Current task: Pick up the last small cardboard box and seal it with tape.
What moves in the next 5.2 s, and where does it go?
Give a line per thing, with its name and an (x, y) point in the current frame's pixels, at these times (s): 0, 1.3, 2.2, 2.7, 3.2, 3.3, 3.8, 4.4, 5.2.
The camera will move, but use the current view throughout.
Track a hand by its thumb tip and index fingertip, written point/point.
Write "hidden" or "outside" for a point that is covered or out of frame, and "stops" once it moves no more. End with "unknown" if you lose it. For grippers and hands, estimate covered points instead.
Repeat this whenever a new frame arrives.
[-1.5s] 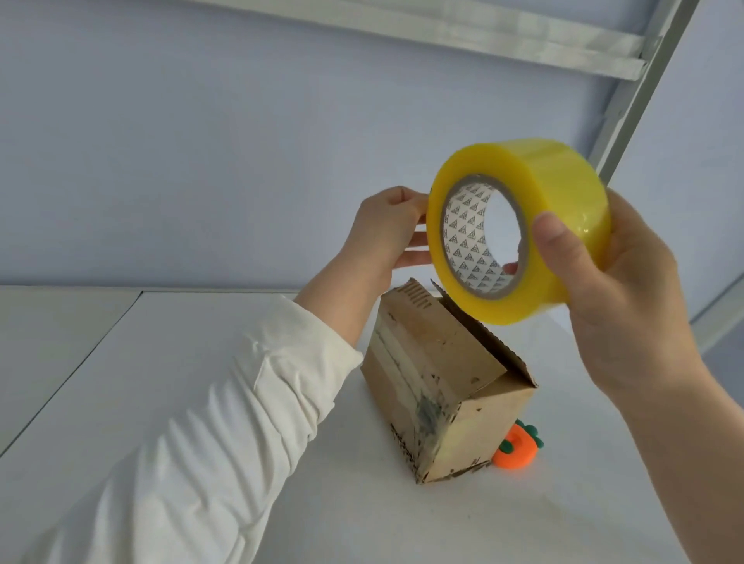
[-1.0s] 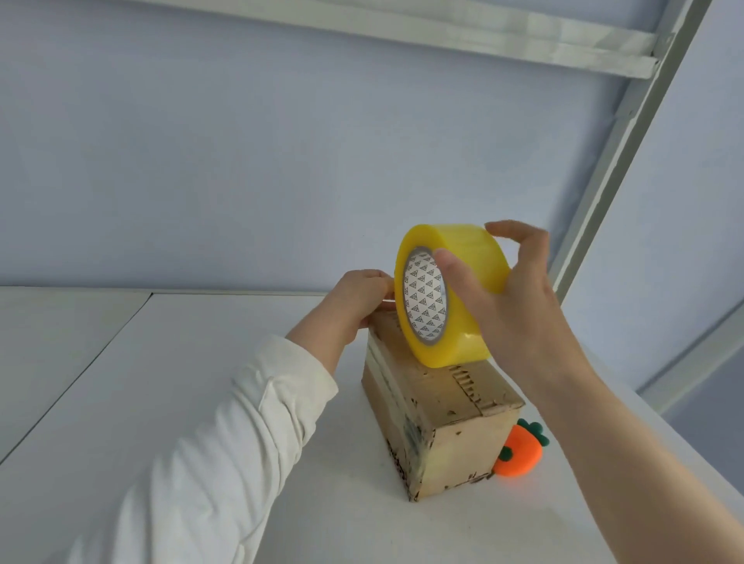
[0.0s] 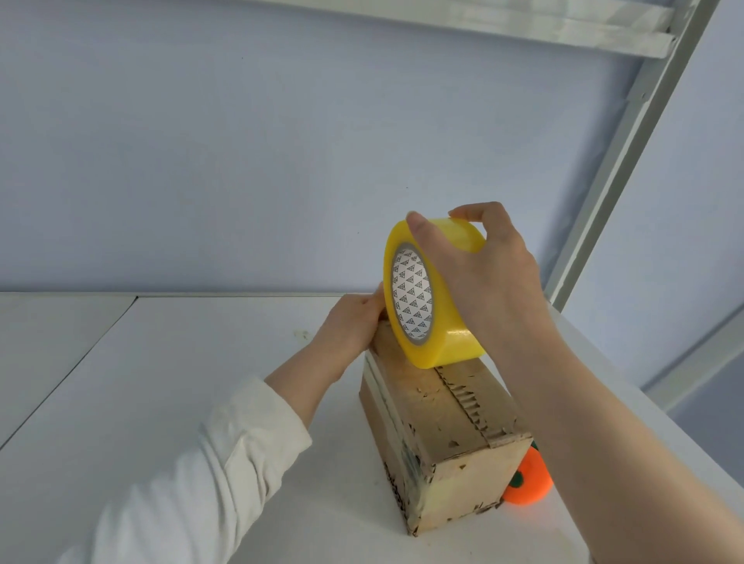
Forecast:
small cardboard box: (442, 433) (445, 440) (435, 410) (431, 463) (404, 387) (401, 380) (391, 367) (386, 350) (402, 357)
yellow tape roll: (436, 292) (479, 343) outside outside (430, 248) (425, 243) (409, 233) (487, 488) (438, 275)
left hand: (390, 281)/(403, 318) (411, 305)/(393, 325) (424, 307)/(406, 314) (447, 417)/(455, 355) (440, 386)/(373, 223) (438, 377)/(376, 225) (424, 330)/(342, 218) (394, 362)/(381, 257) (379, 271)/(373, 272)
right hand: (413, 205)/(445, 202) (487, 236)/(470, 321) outside (606, 559)/(558, 541) (440, 147)/(413, 223) (443, 141)/(413, 217) (387, 196)/(382, 224) (496, 426)/(445, 455) (420, 270)/(407, 290)

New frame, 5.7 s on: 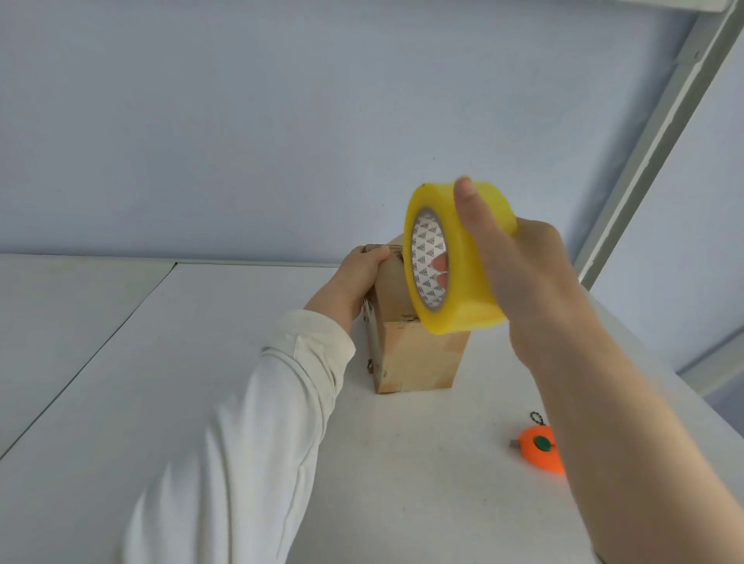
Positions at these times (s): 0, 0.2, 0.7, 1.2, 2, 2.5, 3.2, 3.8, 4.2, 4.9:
small cardboard box: (413, 326) (400, 323) (418, 311) (419, 305) (419, 288) stops
yellow tape roll: (459, 257) (480, 327) (476, 434) (471, 415) (481, 442) (454, 432) (468, 437) (463, 427) (463, 429) (468, 439)
orange carrot-shaped cutter: (542, 449) (542, 449) (542, 449) (542, 449) (542, 449) (562, 461) (471, 305) (476, 311) (486, 323) (456, 289)
left hand: (388, 249)/(384, 252) (390, 245)/(385, 251) (400, 225)/(382, 222) (459, 314)/(460, 267) (452, 325)/(412, 339) (449, 344)/(450, 346) (434, 318)/(449, 336) (422, 329)/(438, 337) (425, 324)/(442, 336) (443, 320)/(452, 341)
right hand: (456, 171)/(454, 251) (470, 209)/(449, 314) (477, 340)/(455, 407) (458, 407)/(440, 425) (497, 356)/(471, 378) (525, 428)/(524, 427) (442, 306)/(427, 282) (455, 323)/(448, 305) (466, 338)/(458, 320) (433, 295)/(439, 273)

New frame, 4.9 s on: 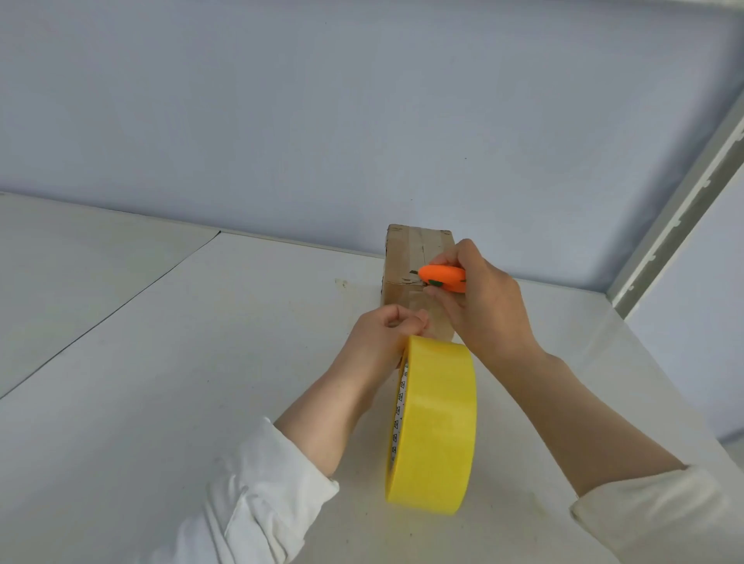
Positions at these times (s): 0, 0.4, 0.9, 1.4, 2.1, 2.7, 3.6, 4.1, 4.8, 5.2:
small cardboard box: (416, 279) (416, 279) (416, 279) (416, 279) (416, 279) (416, 279) (416, 279) (416, 279) (416, 279) (469, 402)
yellow tape roll: (432, 424) (420, 459) (428, 475) (427, 483) (425, 497) (444, 484) (123, 313) (144, 332) (162, 350) (162, 350)
orange carrot-shaped cutter: (443, 277) (442, 277) (500, 296) (484, 292) (452, 317) (441, 325) (159, 269) (235, 309) (241, 330) (241, 330)
left hand: (430, 308)/(435, 328) (451, 322)/(455, 345) (444, 321)/(453, 335) (447, 326)/(455, 341) (452, 362)/(434, 321) (464, 415)/(358, 352) (120, 289)/(118, 272) (228, 346)/(201, 305) (473, 321)/(470, 277) (473, 313)/(458, 330)
right hand: (428, 284)/(437, 263) (426, 281)/(437, 261) (489, 281)/(473, 277) (465, 263)/(468, 276) (432, 314)/(433, 289) (423, 295)/(433, 284) (189, 243)/(225, 224) (366, 295)/(418, 255) (570, 320)/(526, 300) (482, 326)/(474, 288)

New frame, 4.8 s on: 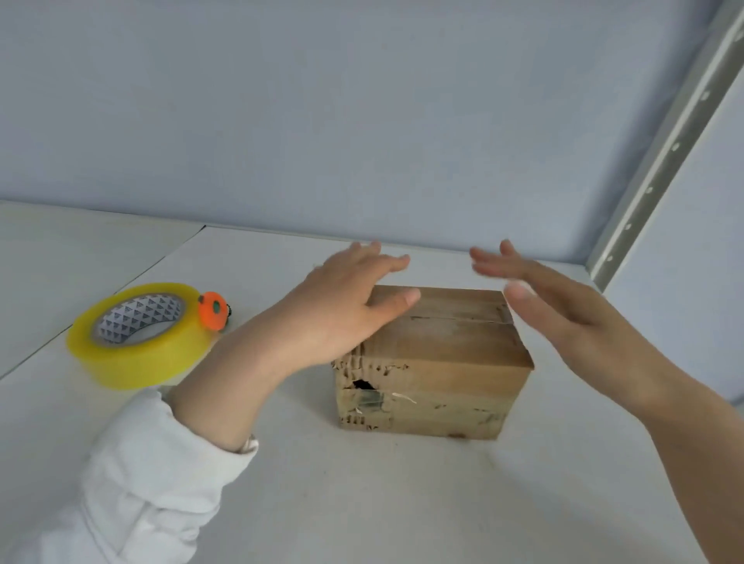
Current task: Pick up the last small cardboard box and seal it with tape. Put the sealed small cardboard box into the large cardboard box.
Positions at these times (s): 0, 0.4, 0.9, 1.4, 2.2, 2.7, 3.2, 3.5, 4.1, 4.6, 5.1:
small cardboard box: (430, 363) (428, 369) (435, 360) (421, 374) (416, 394) (415, 404) (409, 406) (414, 395) outside hidden hidden
left hand: (416, 287)/(420, 247) (424, 282)/(418, 301) (380, 236)/(368, 181) (320, 284)/(335, 342) (326, 297)/(353, 283) (408, 301)/(406, 262) (393, 308)/(405, 268) (334, 332)/(341, 317) (373, 443)/(398, 404) unknown
right hand: (494, 277)/(461, 263) (433, 294)/(431, 260) (485, 260)/(485, 226) (502, 308)/(466, 372) (534, 337)/(478, 317) (429, 300)/(432, 247) (417, 328)/(420, 281) (473, 322)/(462, 321) (623, 521)/(588, 506) unknown

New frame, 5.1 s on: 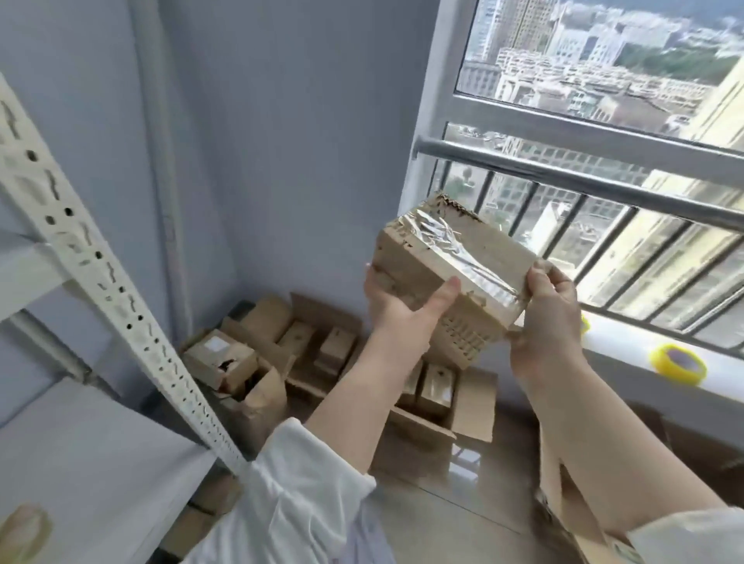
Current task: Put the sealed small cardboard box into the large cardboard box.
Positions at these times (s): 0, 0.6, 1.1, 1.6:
small cardboard box: (453, 277) (464, 320) (443, 364) (433, 377)
left hand: (460, 278)/(392, 252) (447, 296)/(435, 296) (438, 362)/(425, 349) (427, 378)/(419, 365)
right hand: (534, 264)/(532, 261) (478, 324)/(485, 329) (450, 366)/(456, 369) (437, 380)/(443, 381)

